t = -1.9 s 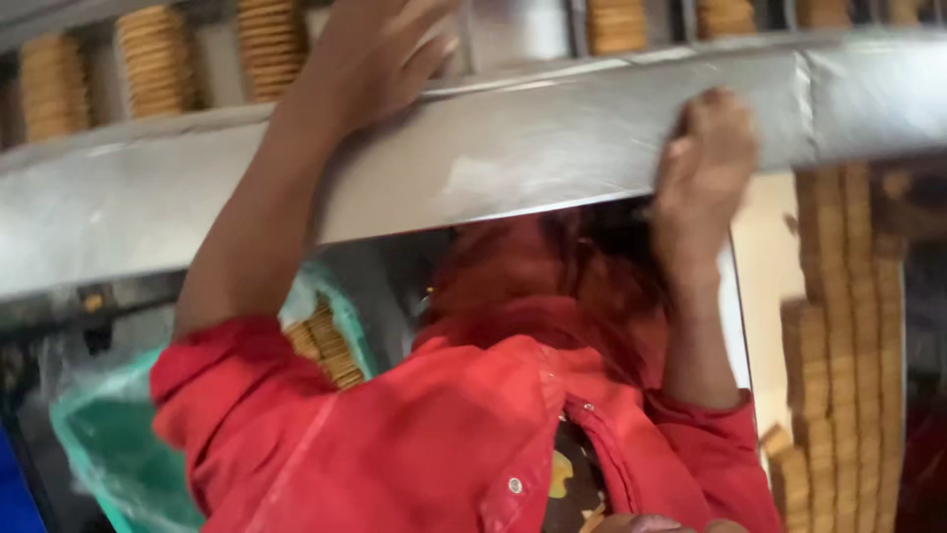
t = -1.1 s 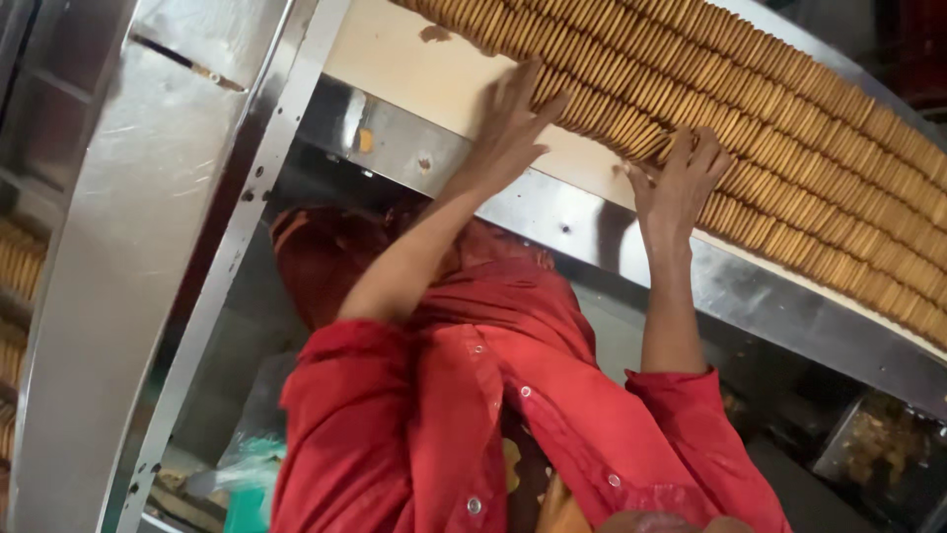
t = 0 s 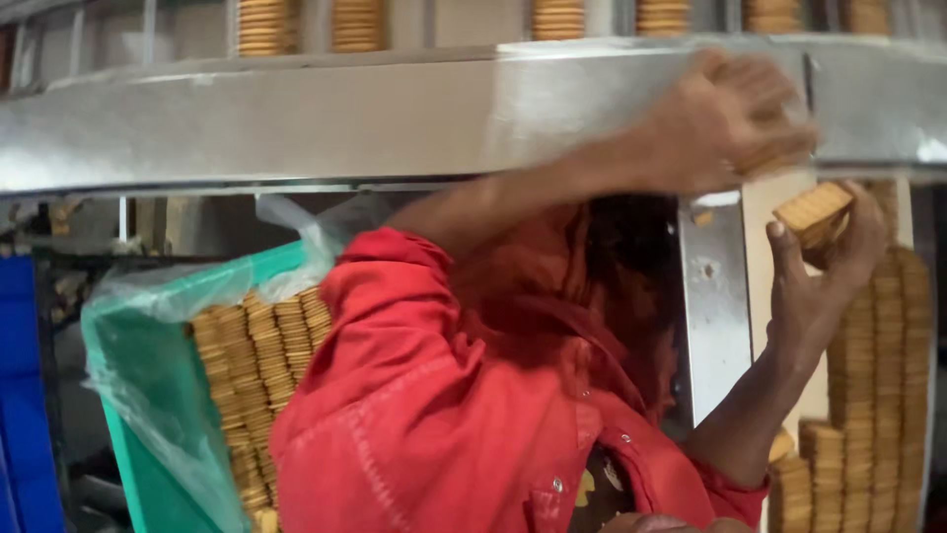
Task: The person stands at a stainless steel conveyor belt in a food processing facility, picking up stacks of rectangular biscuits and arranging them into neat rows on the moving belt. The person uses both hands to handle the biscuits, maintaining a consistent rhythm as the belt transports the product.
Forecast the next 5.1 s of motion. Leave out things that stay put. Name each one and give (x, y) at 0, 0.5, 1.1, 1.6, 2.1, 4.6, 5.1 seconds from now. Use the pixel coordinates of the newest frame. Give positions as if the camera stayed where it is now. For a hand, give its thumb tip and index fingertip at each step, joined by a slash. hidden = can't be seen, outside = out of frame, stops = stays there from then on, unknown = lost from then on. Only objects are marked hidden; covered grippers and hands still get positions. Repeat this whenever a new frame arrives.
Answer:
stack of golden biscuits: (762, 145) (334, 10) outside hidden hidden hidden hidden
stack of golden biscuits: (817, 216) (541, 32) hidden hidden hidden hidden hidden
stack of golden biscuits: hidden hidden hidden (800, 301) (793, 298) hidden (289, 16)
stack of golden biscuits: hidden hidden hidden (836, 352) (838, 352) (436, 40) (500, 24)
left hand: (780, 167)/(812, 137) (349, 33)/outside (311, 8)/outside (715, 273)/(791, 222) (752, 279)/(812, 266) (403, 38)/(403, 34) (354, 49)/(360, 17)
right hand: (764, 229)/(841, 188) (527, 57)/(555, 0) (622, 119)/(651, 70) (706, 313)/(772, 298) (814, 379)/(860, 363) (450, 60)/(470, 1) (484, 70)/outside

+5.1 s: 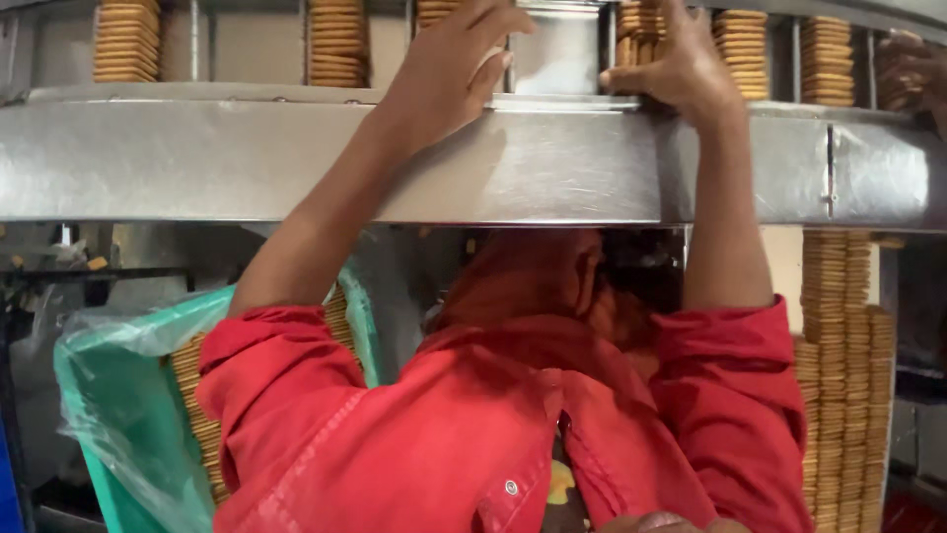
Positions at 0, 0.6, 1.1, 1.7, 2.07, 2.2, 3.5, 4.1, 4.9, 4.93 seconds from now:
stack of golden biscuits: (641, 36) (911, 79) (777, 188) hidden hidden hidden hidden hidden hidden hidden
stack of golden biscuits: hidden hidden hidden (878, 235) (836, 232) (827, 230) (450, 10) (615, 33) hidden hidden
stack of golden biscuits: hidden hidden hidden (877, 283) (845, 268) (847, 262) hidden hidden hidden hidden
left hand: (503, 59)/(524, 28) (533, 126)/(550, 122) (677, 225)/(712, 228) (812, 245)/(879, 227) (793, 252)/(857, 223) (794, 258)/(853, 225) (461, 32)/(464, 5) (628, 211)/(646, 200) (806, 287)/(853, 279) (804, 292)/(857, 285)
right hand: (607, 82)/outside (896, 81)/(909, 61) (781, 184)/(806, 159) (845, 307)/(913, 299) (828, 303)/(882, 277) (811, 272)/(875, 255) (889, 57)/outside (677, 261)/(718, 233) (824, 382)/(881, 382) (823, 386)/(879, 384)

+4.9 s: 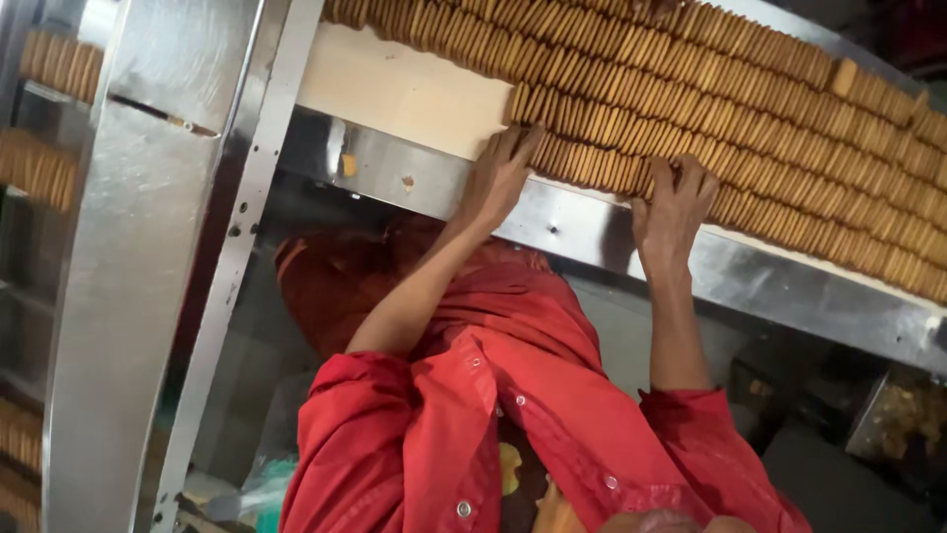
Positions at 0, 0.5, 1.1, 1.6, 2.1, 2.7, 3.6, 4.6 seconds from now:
stack of golden biscuits: (558, 157) (518, 189) (543, 240) (309, 208) (130, 291) outside hidden hidden
stack of golden biscuits: (621, 173) (549, 205) (546, 284) (250, 314) (128, 205) (62, 262) hidden hidden
stack of golden biscuits: hidden hidden hidden hidden hidden hidden (402, 80) (408, 150)
stack of golden biscuits: hidden hidden hidden hidden hidden hidden (492, 98) (484, 157)
left hand: (523, 167)/(537, 126) (520, 213)/(533, 164) (551, 262)/(566, 228) (334, 212)/(313, 189) unknown
right hand: (635, 204)/(657, 162) (559, 229)/(567, 180) (553, 272)/(569, 230) (357, 276)/(339, 221) (181, 208)/(163, 168) (238, 157)/(233, 132) (499, 157)/(524, 99) (472, 179)/(467, 147)

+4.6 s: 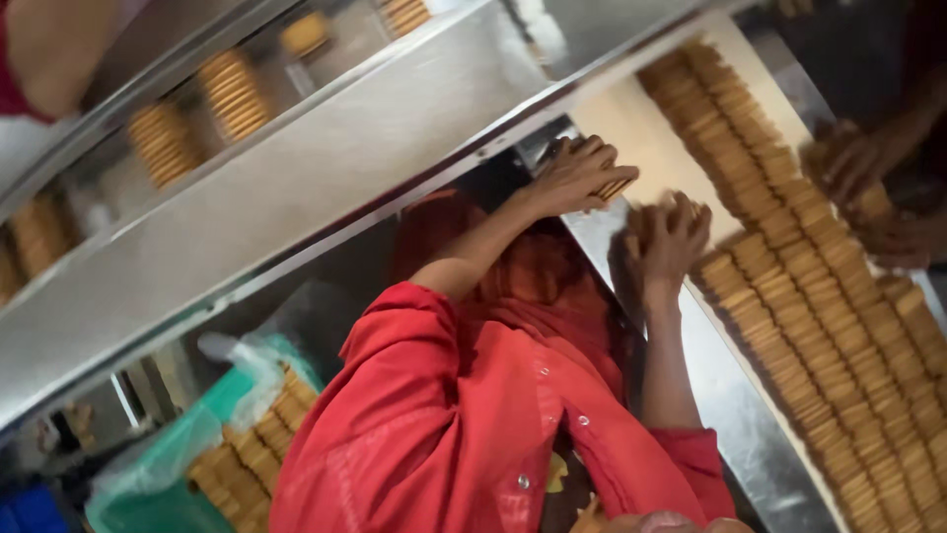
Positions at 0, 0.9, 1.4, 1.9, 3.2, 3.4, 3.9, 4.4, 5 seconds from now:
stack of golden biscuits: (607, 181) (240, 90) (180, 107) (116, 118) hidden hidden hidden hidden hidden
stack of golden biscuits: (661, 222) (386, 185) (203, 133) (228, 110) hidden hidden hidden hidden hidden
stack of golden biscuits: hidden hidden hidden hidden (607, 211) (612, 233) (515, 132) (422, 81) hidden
stack of golden biscuits: hidden hidden hidden hidden (649, 242) (655, 250) (598, 185) hidden hidden
left hand: (609, 212)/(640, 172) (288, 127)/(263, 69) (216, 135)/(209, 105) (184, 122)/(178, 99) (619, 253)/(648, 212) (611, 254)/(643, 219) (526, 149)/(544, 125) (427, 99)/(439, 67) (591, 209)/(622, 171)
right hand: (633, 233)/(650, 205) (385, 210)/(396, 141) (226, 177)/(215, 120) (362, 200)/(349, 156) (642, 282)/(669, 225) (613, 256)/(649, 228) (565, 211)/(603, 164) unknown

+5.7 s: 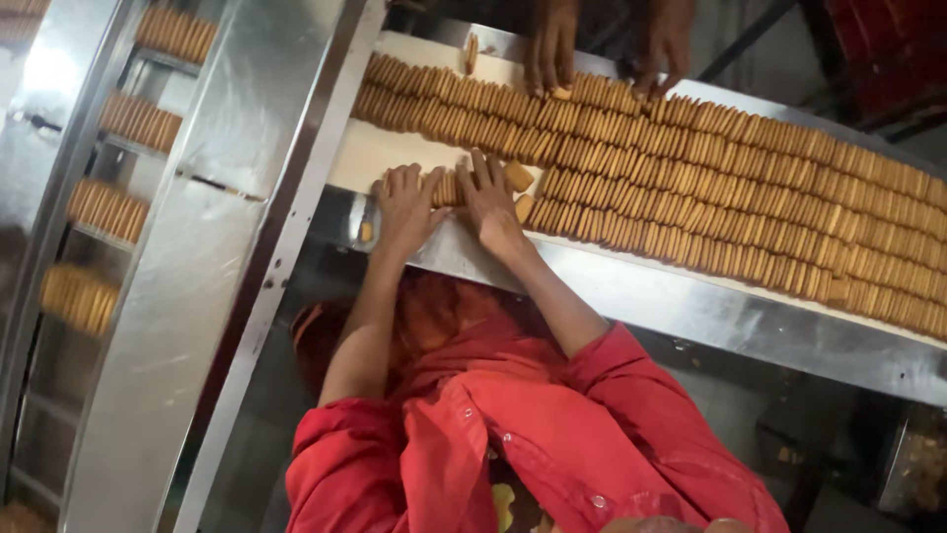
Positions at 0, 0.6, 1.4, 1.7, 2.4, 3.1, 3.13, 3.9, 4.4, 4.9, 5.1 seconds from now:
stack of golden biscuits: (422, 188) (418, 160) (156, 336) (173, 286) hidden hidden hidden hidden hidden hidden hidden
stack of golden biscuits: (465, 188) (467, 194) (194, 253) (209, 240) hidden hidden hidden hidden hidden hidden hidden
stack of golden biscuits: hidden hidden hidden hidden (494, 208) (475, 233) (479, 237) (97, 344) hidden hidden hidden
stack of golden biscuits: hidden hidden hidden hidden (561, 227) (518, 241) (524, 243) hidden hidden hidden hidden
stack of golden biscuits: hidden hidden hidden hidden hidden hidden hidden hidden hidden (442, 168) (457, 182)
left hand: (450, 213)/(440, 169) (461, 188)/(463, 154) (166, 345)/(139, 323) unknown
right hand: (469, 205)/(464, 164) (460, 218)/(465, 161) (207, 259)/(205, 230) (248, 261)/(234, 236) (562, 260)/(593, 218) (501, 267)/(522, 229) (509, 266)/(528, 230) (245, 210)/(252, 185) (290, 271)/(271, 233) (517, 232)/(533, 184) (525, 224)/(528, 191)

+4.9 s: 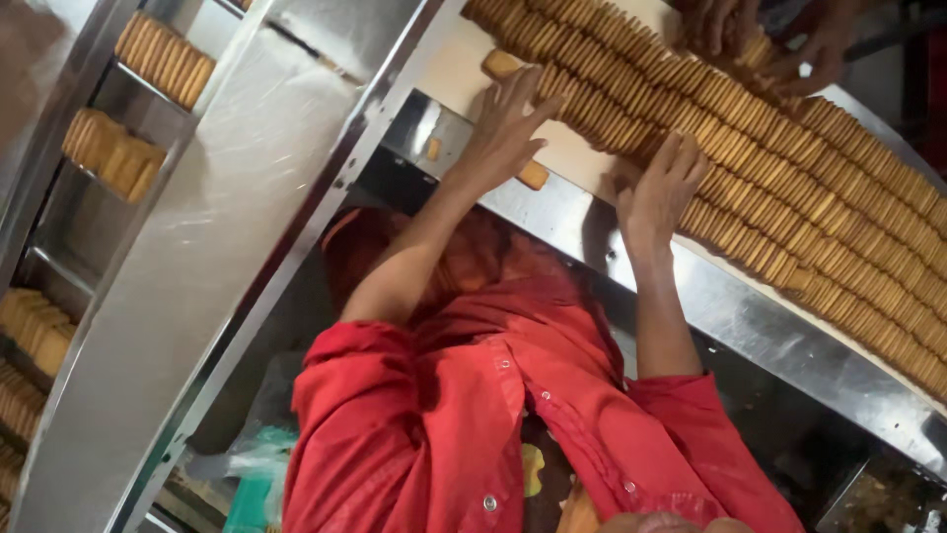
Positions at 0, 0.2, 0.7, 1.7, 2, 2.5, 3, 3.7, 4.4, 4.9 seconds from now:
stack of golden biscuits: (574, 104) (583, 124) (561, 140) (178, 269) (176, 269) hidden hidden hidden hidden hidden
stack of golden biscuits: (633, 138) (633, 147) (603, 144) (273, 239) (286, 162) hidden hidden hidden hidden hidden
single rectangular biscuit: (531, 175) (531, 175) (531, 175) (531, 175) (531, 175) (531, 175) (579, 183) hidden hidden hidden
stack of golden biscuits: hidden hidden hidden hidden hidden hidden (654, 163) (569, 176) (494, 191) (269, 233)
stack of golden biscuits: hidden hidden hidden hidden hidden hidden (713, 199) (634, 206) (588, 219) hidden
left hand: (546, 143)/(564, 94) (577, 147)/(596, 99) (567, 169)/(584, 115) (212, 277)/(190, 246) (195, 273)/(164, 244) (317, 282)/(309, 256) (569, 182)/(576, 165) (550, 193)/(561, 140) (504, 212)/(508, 183) (299, 233)/(284, 214)
right hand: (631, 193)/(669, 142) (646, 186)/(661, 148) (570, 172)/(597, 120) (266, 274)/(251, 228) (265, 184)/(275, 151) (394, 234)/(379, 197) (635, 243)/(654, 220) (648, 237)/(667, 189) (563, 245)/(587, 196) (314, 164)/(326, 152)

